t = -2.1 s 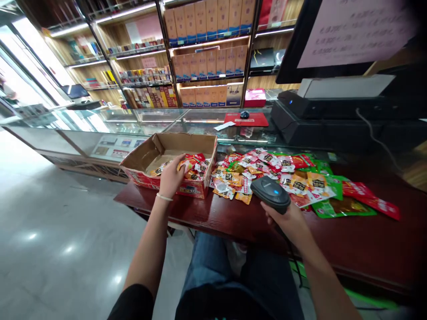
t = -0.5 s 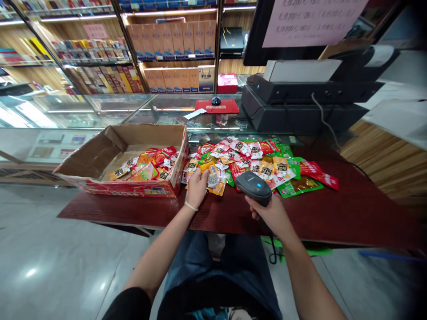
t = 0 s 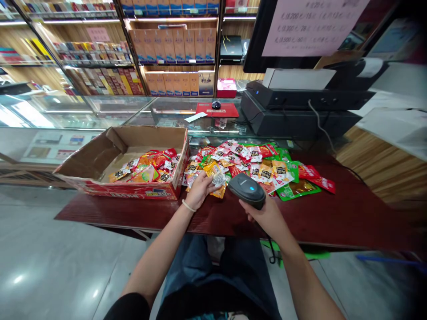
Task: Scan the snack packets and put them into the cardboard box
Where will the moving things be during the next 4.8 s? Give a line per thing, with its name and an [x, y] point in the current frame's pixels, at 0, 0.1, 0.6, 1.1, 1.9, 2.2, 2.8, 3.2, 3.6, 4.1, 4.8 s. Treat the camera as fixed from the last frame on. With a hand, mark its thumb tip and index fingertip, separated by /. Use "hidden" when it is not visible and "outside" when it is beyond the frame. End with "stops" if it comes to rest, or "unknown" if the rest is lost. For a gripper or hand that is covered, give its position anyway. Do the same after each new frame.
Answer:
black handheld barcode scanner: [248, 190] [248, 190] [255, 189] [236, 181] [253, 184] [251, 185] [244, 193] [246, 194] [253, 187] [247, 184] [310, 197]
small orange snack packet: [216, 174] [216, 174] [216, 166] [141, 164] hidden hidden hidden hidden hidden hidden hidden
small orange snack packet: hidden hidden hidden [217, 189] [217, 189] [220, 193] [214, 182] [214, 180] [198, 163] [155, 174] hidden
left hand: [215, 177]/[214, 173] [216, 178]/[215, 174] [220, 174]/[218, 166] [142, 161]/[145, 149] [224, 201]/[225, 182] [220, 195]/[226, 187] [213, 180]/[216, 170] [216, 183]/[217, 172] [196, 172]/[194, 168] [152, 162]/[156, 155] [258, 195]/[270, 190]
right hand: [240, 201]/[244, 191] [240, 201]/[243, 195] [245, 200]/[250, 197] [227, 191]/[234, 195] [244, 193]/[249, 196] [242, 193]/[247, 197] [239, 203]/[241, 194] [239, 205]/[239, 194] [245, 198]/[249, 196] [239, 196]/[243, 193] [298, 205]/[299, 212]

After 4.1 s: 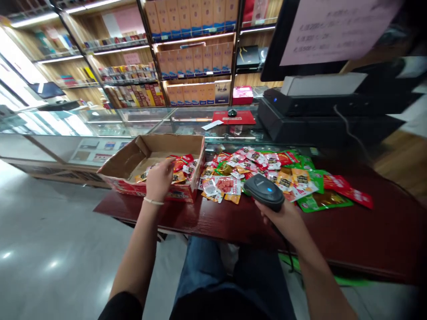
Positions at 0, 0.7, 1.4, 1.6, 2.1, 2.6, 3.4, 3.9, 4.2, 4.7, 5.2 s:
black handheld barcode scanner: [264, 191] [338, 210] [336, 209] [336, 207] [328, 202] [321, 199] [275, 203] [273, 196] [275, 196] [303, 199] [318, 204]
white and red snack pouch: [302, 190] [298, 198] [290, 197] [292, 200] [279, 192] [250, 168] [245, 164] [177, 146] [161, 168] [150, 170] [150, 170]
long red snack packet: hidden [265, 181] [265, 181] [265, 181] [265, 181] [265, 181] [265, 181] [265, 181] [265, 181] [265, 181] [275, 192]
left hand: [175, 166]/[177, 160] [276, 204]/[291, 200] [270, 198]/[272, 198] [265, 192]/[275, 191] [258, 191]/[263, 190] [233, 171]/[233, 167] [232, 168]/[233, 166] [155, 150]/[157, 144] [161, 167]/[162, 158] [242, 184]/[251, 175] [257, 193]/[268, 187]
right hand: [256, 203]/[261, 200] [323, 218]/[326, 227] [321, 215]/[325, 226] [320, 213]/[323, 226] [314, 209]/[315, 220] [306, 206]/[307, 216] [268, 213]/[271, 214] [261, 205]/[267, 215] [264, 205]/[269, 215] [288, 206]/[292, 217] [303, 210]/[307, 219]

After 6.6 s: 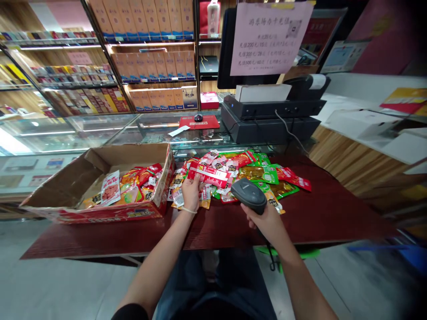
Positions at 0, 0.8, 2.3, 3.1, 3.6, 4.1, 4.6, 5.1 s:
black handheld barcode scanner: [250, 196] [227, 195] [289, 210] [234, 203] [229, 196] [229, 194] [293, 208] [329, 215]
long red snack packet: [210, 175] [134, 184] stops
small orange snack packet: [259, 206] [259, 206] [219, 182] [201, 175] [121, 178] hidden hidden hidden
left hand: [201, 174]/[201, 176] [128, 182]/[127, 170] [225, 180]/[218, 181] [200, 176]/[196, 176] [134, 179]/[133, 177] [158, 187]/[164, 178] [242, 194]/[246, 189] [276, 207]/[288, 206]
right hand: [242, 204]/[248, 210] [215, 206]/[223, 214] [279, 218]/[283, 224] [229, 214]/[232, 202] [220, 207]/[226, 199] [220, 205]/[226, 201] [280, 216]/[286, 224] [318, 221]/[317, 226]

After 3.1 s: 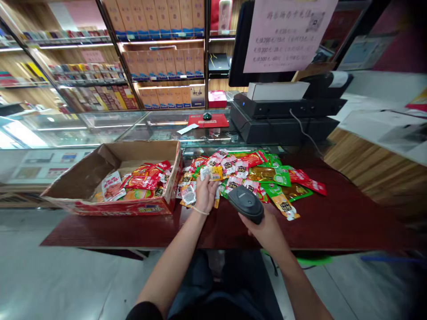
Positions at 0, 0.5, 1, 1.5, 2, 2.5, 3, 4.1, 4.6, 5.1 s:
black handheld barcode scanner: [246, 204] [241, 197] [241, 194] [309, 212] [350, 222] [340, 217] [264, 202] [245, 203] [250, 197] [235, 193]
small orange snack packet: [211, 173] [134, 174] hidden hidden hidden hidden hidden hidden hidden hidden
small orange snack packet: [286, 207] [286, 207] [286, 207] [286, 207] [295, 211] [283, 193] [227, 173] [213, 176] [169, 167] hidden
left hand: [211, 174]/[207, 174] [148, 174]/[147, 172] [172, 184]/[178, 175] [256, 195]/[260, 190] [289, 210]/[302, 210] [275, 192]/[277, 190] [230, 182]/[225, 173] [207, 170]/[213, 164] [174, 169]/[177, 160] [151, 176]/[153, 166]
right hand: [241, 214]/[243, 203] [231, 207]/[237, 199] [232, 205]/[237, 201] [296, 219]/[302, 228] [338, 228]/[336, 233] [327, 223]/[326, 227] [258, 212]/[261, 203] [239, 213]/[240, 202] [239, 207]/[247, 214] [225, 203]/[233, 210]

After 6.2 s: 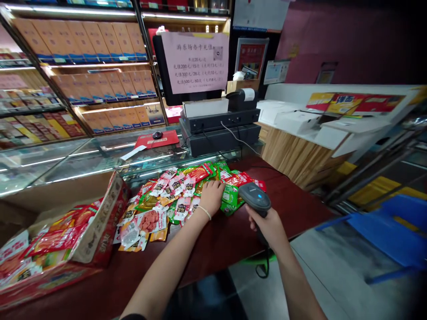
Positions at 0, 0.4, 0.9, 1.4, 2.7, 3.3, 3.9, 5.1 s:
black handheld barcode scanner: [255, 198] [247, 199] [208, 209] [193, 217] [176, 211] [232, 187] [236, 188] [190, 211]
long green snack packet: [219, 185] [189, 174] [153, 193] [146, 194] [52, 232] stops
long red snack packet: [199, 172] [199, 172] [199, 172] [199, 172] [199, 172] [199, 172] [201, 174] [161, 193]
left hand: [219, 194]/[227, 185] [190, 175]/[191, 172] [154, 190]/[155, 185] [150, 193]/[152, 185] [60, 220]/[67, 206] [196, 179]/[199, 172] [200, 177]/[206, 170] [154, 203]/[159, 198]
right hand: [245, 207]/[251, 216] [237, 209]/[242, 217] [198, 222]/[206, 223] [183, 231]/[191, 230] [166, 228]/[175, 227] [224, 196]/[230, 200] [229, 197]/[233, 201] [184, 224]/[190, 207]

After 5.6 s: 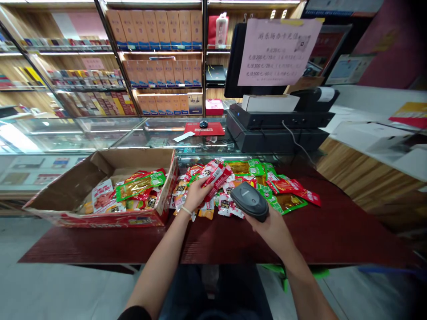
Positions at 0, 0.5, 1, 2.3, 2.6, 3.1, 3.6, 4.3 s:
black handheld barcode scanner: [250, 202] [243, 200] [236, 199] [258, 199] [258, 198] [239, 202] [246, 200] [223, 194]
long red snack packet: [214, 178] [147, 166] [137, 190] [133, 193] [133, 193] [133, 193] [133, 193] hidden
small pink and white snack packet: hidden hidden hidden [221, 185] [209, 178] [206, 174] [207, 170] [133, 183]
left hand: [214, 184]/[216, 181] [143, 175]/[147, 162] [133, 183]/[133, 171] [221, 190]/[222, 190] [208, 177]/[204, 178] [204, 174]/[204, 172] [205, 171]/[205, 167] [136, 185]/[140, 177]
right hand: [246, 212]/[248, 203] [235, 211]/[238, 210] [228, 210]/[230, 209] [250, 208]/[255, 215] [250, 208]/[255, 216] [235, 214]/[238, 202] [237, 211]/[241, 204] [213, 205]/[218, 201]

